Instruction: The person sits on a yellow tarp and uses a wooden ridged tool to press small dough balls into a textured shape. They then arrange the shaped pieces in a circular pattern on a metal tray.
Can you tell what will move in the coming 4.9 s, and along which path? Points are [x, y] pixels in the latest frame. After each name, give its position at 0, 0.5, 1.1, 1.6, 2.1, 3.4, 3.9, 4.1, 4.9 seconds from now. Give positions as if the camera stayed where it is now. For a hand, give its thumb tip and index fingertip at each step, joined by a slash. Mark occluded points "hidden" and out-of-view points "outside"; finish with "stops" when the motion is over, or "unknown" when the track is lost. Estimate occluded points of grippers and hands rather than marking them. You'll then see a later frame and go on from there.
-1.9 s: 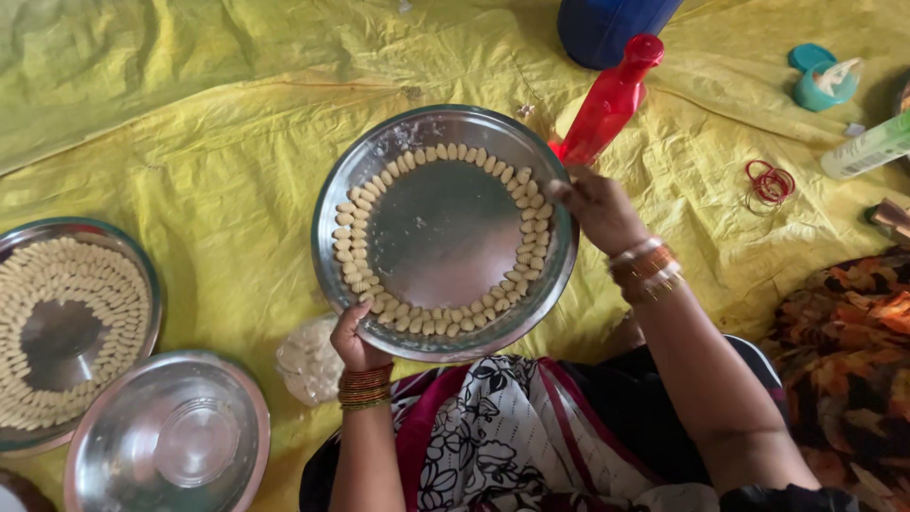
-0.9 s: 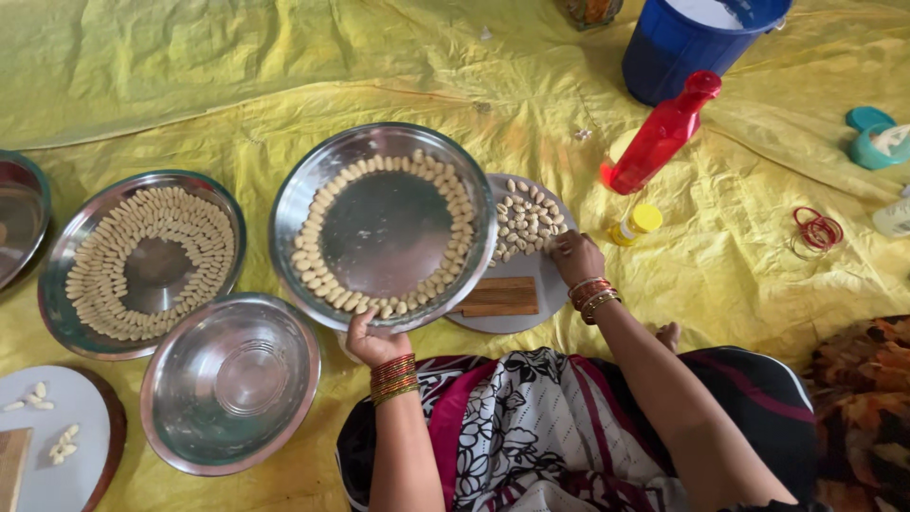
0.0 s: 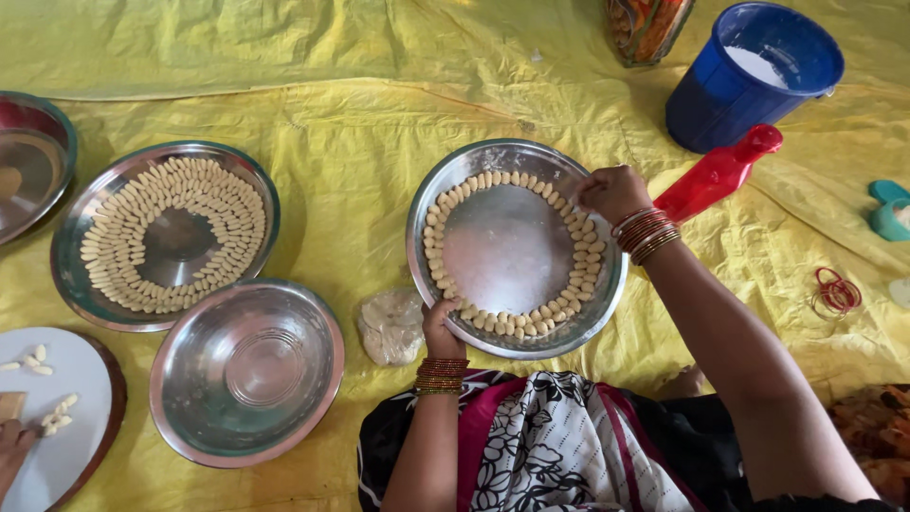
steel tray with a ring of dough pieces: [516, 249] [511, 249] [496, 239] [451, 226] [490, 234] [464, 229] [473, 231] [483, 234] [502, 240]
left hand: [449, 302]/[444, 288] [449, 300]/[447, 290] [440, 297]/[433, 281] [415, 295]/[408, 281] [436, 294]/[429, 281] [424, 294]/[419, 283] [430, 293]/[421, 275] [436, 294]/[426, 272] [447, 294]/[441, 274]
right hand: [583, 191]/[579, 193] [581, 194]/[574, 201] [600, 180]/[610, 182] [604, 256]/[607, 253] [569, 174]/[566, 167] [594, 229]/[595, 226] [594, 229]/[602, 221] [599, 190]/[601, 188] [556, 176]/[545, 182]

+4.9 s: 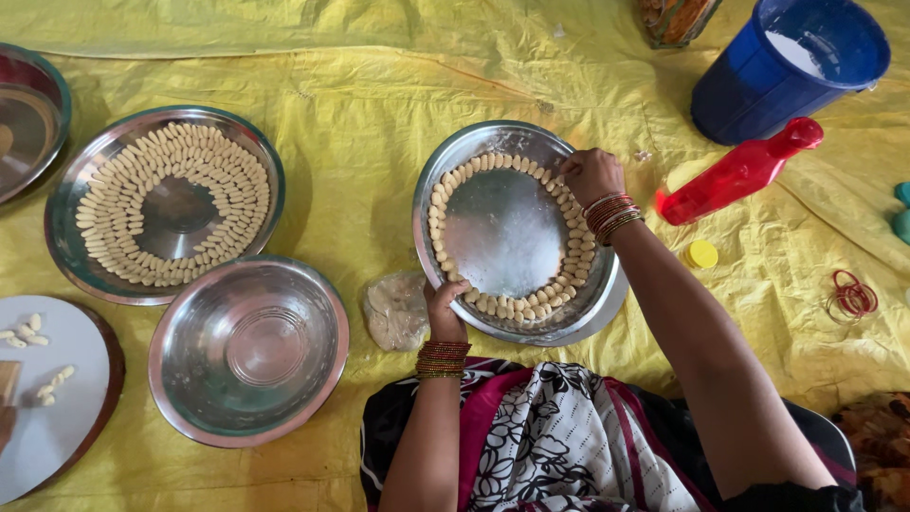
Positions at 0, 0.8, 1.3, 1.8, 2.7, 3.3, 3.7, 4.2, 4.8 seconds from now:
steel tray with a ring of dough pieces: [516, 230] [484, 219] [497, 224] [512, 231] [483, 216] [482, 221] [502, 225] [514, 233] [515, 235]
left hand: [456, 283]/[450, 262] [439, 281]/[429, 259] [448, 282]/[436, 257] [456, 284]/[449, 265] [439, 279]/[428, 254] [441, 279]/[425, 252] [453, 281]/[445, 258] [459, 284]/[455, 261] [459, 284]/[456, 263]
right hand: [575, 166]/[563, 171] [612, 235]/[616, 236] [625, 185]/[629, 185] [567, 159]/[557, 161] [610, 208]/[615, 214] [616, 231]/[616, 228] [596, 163]/[593, 159] [556, 163]/[547, 158] [555, 167]/[544, 157]

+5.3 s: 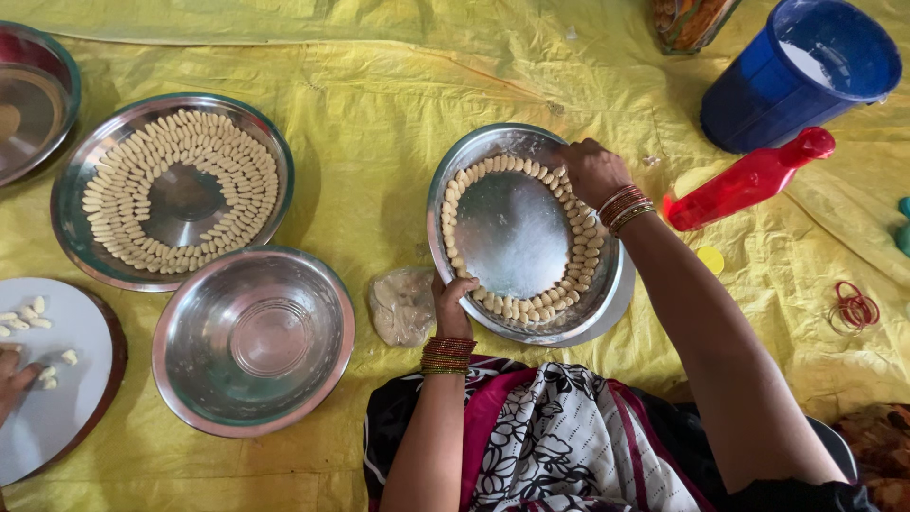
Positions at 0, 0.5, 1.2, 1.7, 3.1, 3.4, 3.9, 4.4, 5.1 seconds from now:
steel tray with a ring of dough pieces: [525, 233] [492, 213] [494, 212] [527, 231] [479, 211] [489, 213] [503, 220] [525, 232] [528, 234]
left hand: [466, 279]/[462, 257] [449, 275]/[440, 254] [453, 275]/[436, 246] [471, 279]/[462, 252] [444, 273]/[425, 245] [449, 273]/[430, 243] [460, 276]/[443, 244] [471, 280]/[460, 251] [472, 277]/[470, 264]
right hand: [577, 162]/[558, 152] [617, 195]/[617, 186] [626, 196]/[629, 197] [571, 161]/[564, 154] [605, 210]/[604, 207] [608, 209]/[605, 208] [605, 166]/[607, 162] [550, 150]/[548, 152] [550, 155]/[561, 159]

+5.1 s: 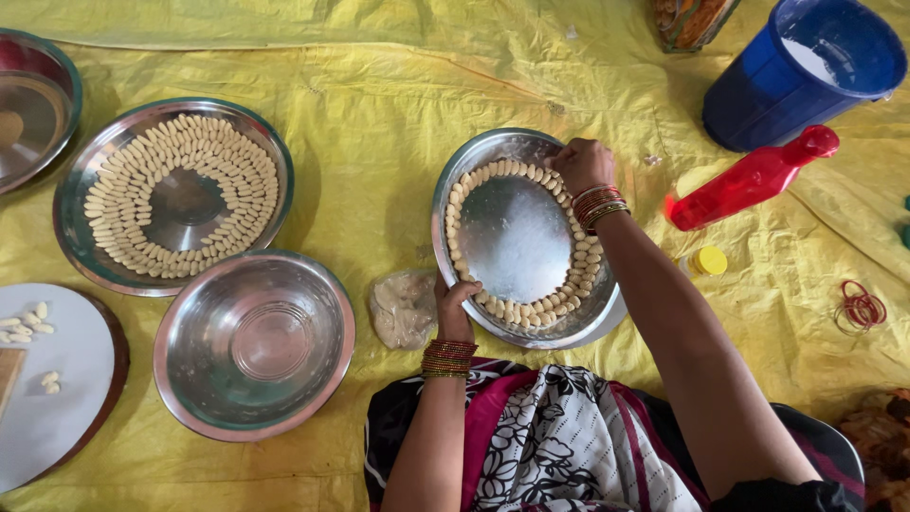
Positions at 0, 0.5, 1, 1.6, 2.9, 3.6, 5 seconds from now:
steel tray with a ring of dough pieces: [528, 238] [528, 238] [507, 226] [477, 213] [530, 240] [530, 241] [480, 217]
left hand: [472, 282]/[470, 268] [470, 282]/[470, 266] [459, 279]/[444, 251] [442, 277]/[423, 249] [473, 284]/[464, 255] [472, 283]/[469, 265] [449, 279]/[421, 247]
right hand: [549, 158]/[561, 163] [553, 164]/[563, 167] [605, 143]/[614, 152] [600, 203]/[602, 196] [547, 156]/[539, 158] [552, 156]/[546, 156] [610, 224]/[609, 219]

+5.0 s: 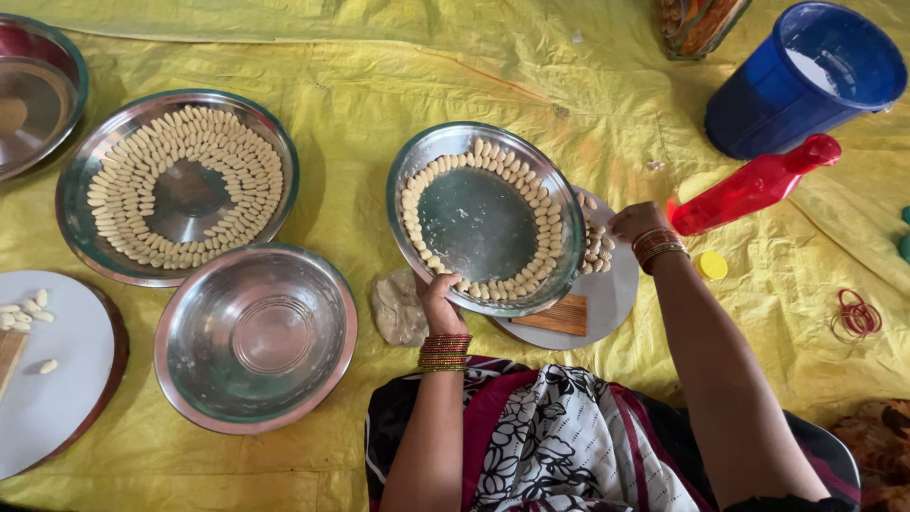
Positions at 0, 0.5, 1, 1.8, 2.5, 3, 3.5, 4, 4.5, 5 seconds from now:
steel tray with a ring of dough pieces: [485, 219] [527, 236] [534, 240] [535, 242] [480, 215] [502, 223] [538, 240] [538, 242] [538, 242] [526, 235]
left hand: [452, 279]/[424, 248] [467, 278]/[459, 255] [476, 279]/[473, 264] [477, 280]/[474, 269] [448, 276]/[423, 247] [462, 279]/[437, 245] [483, 283]/[475, 257] [486, 282]/[476, 249] [485, 283]/[478, 252] [474, 279]/[467, 253]
right hand: [612, 229]/[611, 225] [572, 167]/[569, 159] [557, 165]/[549, 163] [555, 160]/[547, 155] [611, 235]/[618, 240] [624, 212]/[624, 200] [548, 158]/[549, 152] [552, 166]/[551, 160] [554, 158]/[548, 158] [598, 160]/[594, 158]

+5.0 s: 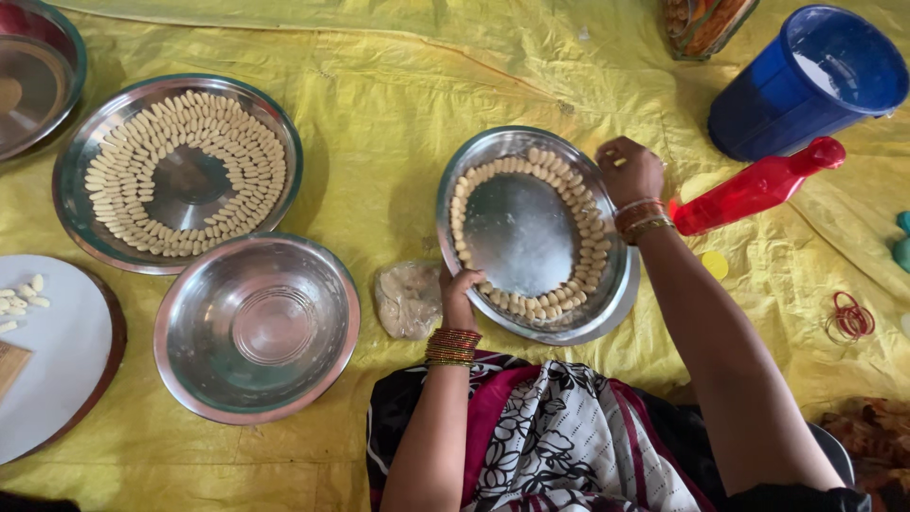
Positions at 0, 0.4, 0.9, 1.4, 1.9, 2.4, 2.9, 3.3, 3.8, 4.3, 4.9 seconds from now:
steel tray with a ring of dough pieces: [532, 230] [494, 213] [492, 215] [505, 214] [554, 253] [556, 255] [553, 252] [509, 219] [487, 214] [513, 227] [552, 254]
left hand: [479, 273]/[471, 247] [456, 270]/[433, 238] [454, 270]/[433, 238] [462, 268]/[441, 238] [487, 282]/[483, 259] [490, 282]/[485, 262] [486, 280]/[486, 271] [461, 270]/[443, 241] [451, 269]/[430, 237] [466, 275]/[446, 243] [486, 282]/[482, 259]
right hand: [605, 157]/[601, 155] [617, 235]/[617, 239] [608, 253]/[606, 249] [633, 212]/[632, 210] [576, 167]/[574, 158] [569, 174]/[566, 168] [576, 164]/[569, 157] [629, 200]/[627, 200] [610, 268]/[612, 263] [626, 207]/[625, 202] [557, 166]/[553, 162]

